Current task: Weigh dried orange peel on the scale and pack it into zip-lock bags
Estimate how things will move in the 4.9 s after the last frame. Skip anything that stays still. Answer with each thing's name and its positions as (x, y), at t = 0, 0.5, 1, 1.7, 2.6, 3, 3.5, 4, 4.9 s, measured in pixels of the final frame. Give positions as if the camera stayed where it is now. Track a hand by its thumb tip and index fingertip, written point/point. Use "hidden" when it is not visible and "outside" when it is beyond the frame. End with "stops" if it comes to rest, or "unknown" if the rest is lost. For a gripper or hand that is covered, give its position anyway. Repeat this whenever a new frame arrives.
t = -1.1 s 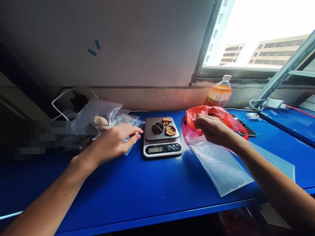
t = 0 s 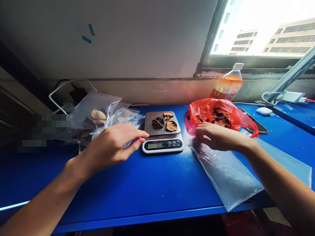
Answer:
clear zip-lock bag: (201, 186) (186, 200) (179, 201) (174, 199) (160, 192) (164, 194) (159, 190) (160, 188) (161, 188)
round pale orange peel piece: (171, 126) (171, 126) (171, 126) (171, 126) (171, 126) (171, 126) (163, 157) (162, 175) (161, 172)
left hand: (143, 140)/(150, 139) (167, 173)/(172, 175) (163, 175)/(159, 193) (160, 168)/(162, 180) (149, 172)/(134, 180) (154, 171)/(154, 181) (150, 164)/(150, 173) (150, 165)/(149, 174) (151, 162)/(149, 170)

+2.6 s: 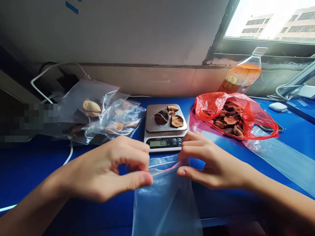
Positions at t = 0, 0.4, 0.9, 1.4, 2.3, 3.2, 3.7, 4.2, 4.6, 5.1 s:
clear zip-lock bag: (165, 200) (171, 204) (166, 200) (167, 198) (168, 197) (168, 197) (167, 197) (156, 209) (159, 212) (160, 206)
round pale orange peel piece: (177, 121) (177, 121) (171, 161) (169, 184) (168, 178) (168, 175) (167, 174) (170, 191) (171, 198) (170, 199)
small ragged orange peel piece: (172, 109) (172, 109) (172, 109) (172, 110) (170, 110) (171, 109) (170, 106) (167, 173) (159, 199) (158, 199)
left hand: (154, 180)/(135, 190) (160, 179)/(161, 191) (155, 170)/(154, 180) (155, 171)/(154, 182) (156, 167)/(153, 176) (157, 163)/(153, 170) (156, 163)/(152, 170) (156, 167)/(157, 177) (153, 167)/(155, 175) (153, 168)/(154, 176)
right hand: (178, 176)/(184, 172) (182, 119)/(184, 112) (181, 152)/(178, 152) (172, 116)/(166, 111) (170, 111)/(167, 113) (170, 105)/(172, 109) (172, 105)/(172, 110) (172, 173)/(167, 180) (171, 126)/(169, 127) (171, 112)/(168, 114)

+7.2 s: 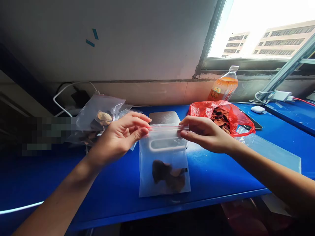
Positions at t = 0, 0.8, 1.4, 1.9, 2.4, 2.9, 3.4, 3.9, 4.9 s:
clear zip-lock bag: (164, 162) (175, 183) (179, 196) (164, 175) (136, 137) (123, 121) (123, 114) (130, 112) (130, 112)
round pale orange peel piece: (176, 183) (190, 209) (194, 223) (174, 200) hidden hidden hidden hidden hidden
large dark orange peel piece: (160, 171) (170, 185) (173, 194) (157, 181) hidden hidden hidden hidden hidden
small ragged orange peel piece: (179, 172) (186, 189) (191, 202) (175, 184) hidden hidden hidden hidden hidden
left hand: (154, 131)/(150, 132) (157, 138)/(158, 136) (163, 143)/(164, 149) (147, 129)/(146, 136) unknown
right hand: (179, 133)/(178, 133) (176, 142)/(167, 129) (169, 145)/(159, 136) (184, 136)/(181, 138) (229, 128)/(224, 118) (236, 122)/(231, 116) (231, 121)/(226, 120) (209, 122)/(209, 121) (203, 126)/(209, 126)

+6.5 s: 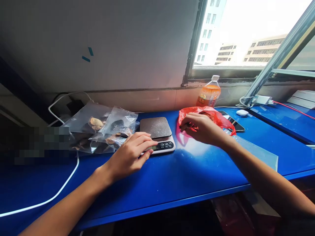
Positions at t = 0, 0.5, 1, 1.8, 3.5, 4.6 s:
dark curled orange peel bits: (186, 126) (155, 131) (158, 126) stops
left hand: (151, 149)/(158, 145) (142, 142)/(148, 139) (142, 141)/(147, 138) (129, 131)/(133, 128) (140, 142)/(145, 138) (154, 148)/(147, 157)
right hand: (187, 127)/(184, 128) (160, 127)/(152, 131) (173, 131)/(170, 131) (202, 124)/(201, 125) unknown

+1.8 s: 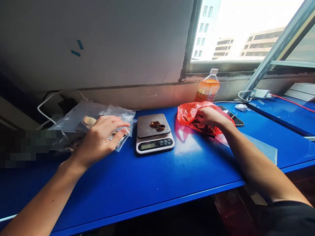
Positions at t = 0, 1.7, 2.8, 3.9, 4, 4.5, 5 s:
curved brown orange peel piece: hidden hidden (154, 147) (156, 155) (156, 156) (153, 156) (155, 159)
left hand: (125, 130)/(129, 126) (137, 141)/(142, 136) (152, 147)/(145, 156) (157, 160)/(153, 157) (156, 161)/(153, 158) (155, 161)/(151, 161) (156, 162)/(155, 164)

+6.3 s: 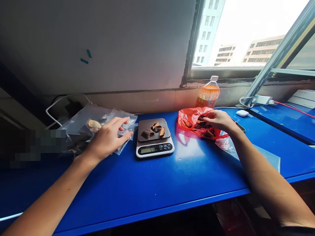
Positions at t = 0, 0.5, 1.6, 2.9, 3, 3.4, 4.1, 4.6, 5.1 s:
narrow orange peel strip: hidden hidden (155, 147) (139, 122) (137, 124) (138, 124) (137, 122) (137, 121) (127, 128)
left hand: (131, 131)/(130, 123) (131, 132)/(132, 128) (153, 153)/(149, 149) (136, 124)/(136, 122) (134, 125)/(134, 123) (135, 125)/(135, 124) (198, 139)/(200, 139) (135, 123)/(136, 119) (125, 128)/(128, 126)
right hand: (203, 118)/(209, 122) (203, 117)/(203, 112) (169, 154)/(163, 140) (177, 129)/(179, 130) (177, 128)/(182, 132) (186, 120)/(185, 117) (201, 123)/(201, 125) (196, 118)/(193, 117) (182, 119)/(179, 118)

